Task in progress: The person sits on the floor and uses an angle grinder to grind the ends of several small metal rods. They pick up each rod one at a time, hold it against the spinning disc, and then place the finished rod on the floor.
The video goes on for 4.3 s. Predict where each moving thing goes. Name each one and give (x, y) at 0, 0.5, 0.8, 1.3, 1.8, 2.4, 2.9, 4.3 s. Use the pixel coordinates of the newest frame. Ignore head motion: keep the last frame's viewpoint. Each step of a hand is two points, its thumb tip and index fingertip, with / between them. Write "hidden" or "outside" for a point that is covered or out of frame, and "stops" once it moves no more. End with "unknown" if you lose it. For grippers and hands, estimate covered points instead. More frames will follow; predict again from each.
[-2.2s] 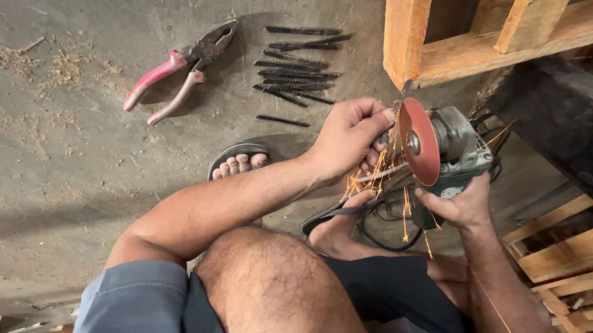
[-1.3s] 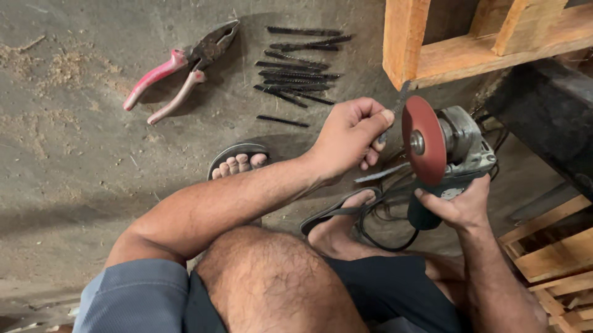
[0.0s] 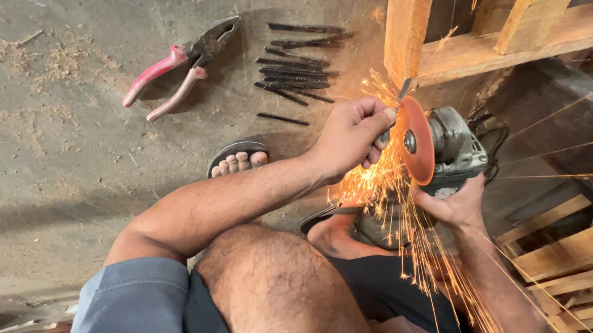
right hand: (414, 185)/(428, 154) (424, 192)/(441, 153) (421, 193)/(434, 159) (417, 193)/(429, 160) (415, 189)/(429, 157) (419, 195)/(433, 160) (418, 197)/(431, 163) (415, 193)/(432, 156)

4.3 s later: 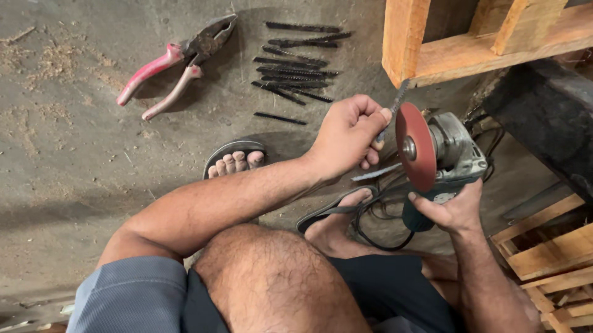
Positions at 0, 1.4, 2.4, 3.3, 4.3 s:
teal angle grinder with red disc: (441, 167) (456, 162) (443, 157) stops
right hand: (414, 193)/(430, 156) (428, 190)/(441, 156) (420, 185)/(436, 150) stops

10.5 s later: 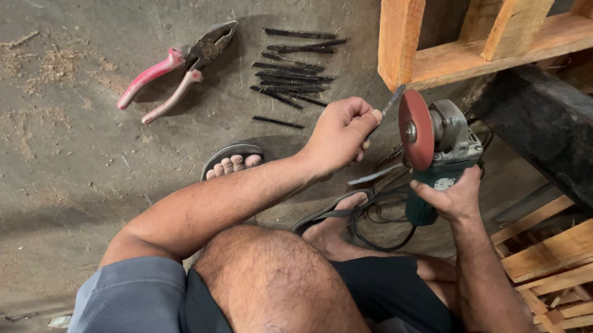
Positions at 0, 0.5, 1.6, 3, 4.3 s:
teal angle grinder with red disc: (438, 154) (436, 153) (511, 171) (496, 185) (486, 185)
thin dark metal rod: (386, 109) (386, 110) (383, 123) (324, 47) outside
left hand: (379, 113)/(373, 127) (378, 111)/(373, 128) (385, 136)/(386, 145) (356, 93)/(355, 93) (305, 62)/(310, 46)
right hand: (416, 182)/(425, 161) (416, 180)/(426, 159) (485, 195)/(490, 158) (481, 209)/(479, 169) (485, 199)/(479, 166)

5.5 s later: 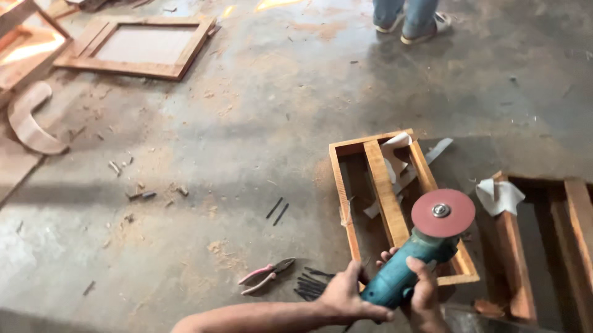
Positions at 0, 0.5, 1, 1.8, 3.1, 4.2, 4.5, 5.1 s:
teal angle grinder with red disc: (422, 248) (399, 251) outside outside outside outside outside outside
thin dark metal rod: (318, 271) hidden hidden (388, 291) (391, 291) (394, 287) (394, 289) (390, 288)
left hand: (386, 321)/(364, 284) (380, 328)/(369, 272) (366, 298)/(367, 298) (374, 288)/(389, 281) (379, 282)/(390, 274) (384, 280)/(393, 272) (386, 280)/(389, 274) (387, 277)/(386, 274)
right hand: (411, 263)/(397, 251) (402, 264)/(388, 252) (446, 307)/(435, 294) outside outside outside outside outside

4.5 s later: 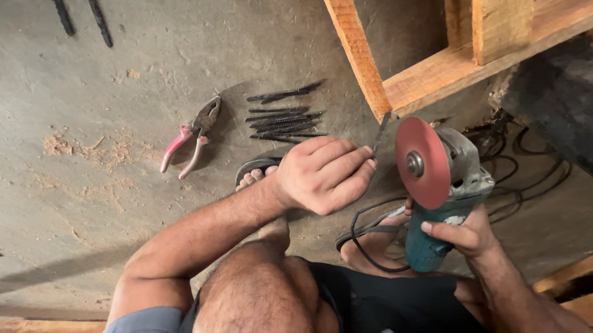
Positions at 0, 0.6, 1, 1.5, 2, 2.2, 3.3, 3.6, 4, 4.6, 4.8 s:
teal angle grinder with red disc: (442, 192) (443, 195) (437, 190) (434, 184) (436, 178) (436, 178) (433, 176) (434, 174) (441, 178) (433, 177) (431, 176)
thin dark metal rod: (379, 136) (368, 139) (364, 130) (358, 128) (350, 124) (346, 125) stops
left hand: (363, 167)/(366, 160) (363, 163)/(359, 162) (364, 162)/(354, 164) (349, 167)/(344, 165) (342, 172)/(337, 163) (342, 177)/(336, 162) (345, 177)/(336, 165) (340, 176)/(332, 170) (340, 176)/(332, 168) stops
right hand: (430, 226)/(419, 193) (431, 229)/(420, 193) (429, 226)/(419, 187) (424, 221)/(416, 175) (422, 215)/(421, 168) (423, 214)/(423, 169) (418, 211)/(415, 175) (415, 211)/(413, 175) (426, 214)/(429, 168) (418, 215)/(420, 169) (416, 214)/(416, 171)

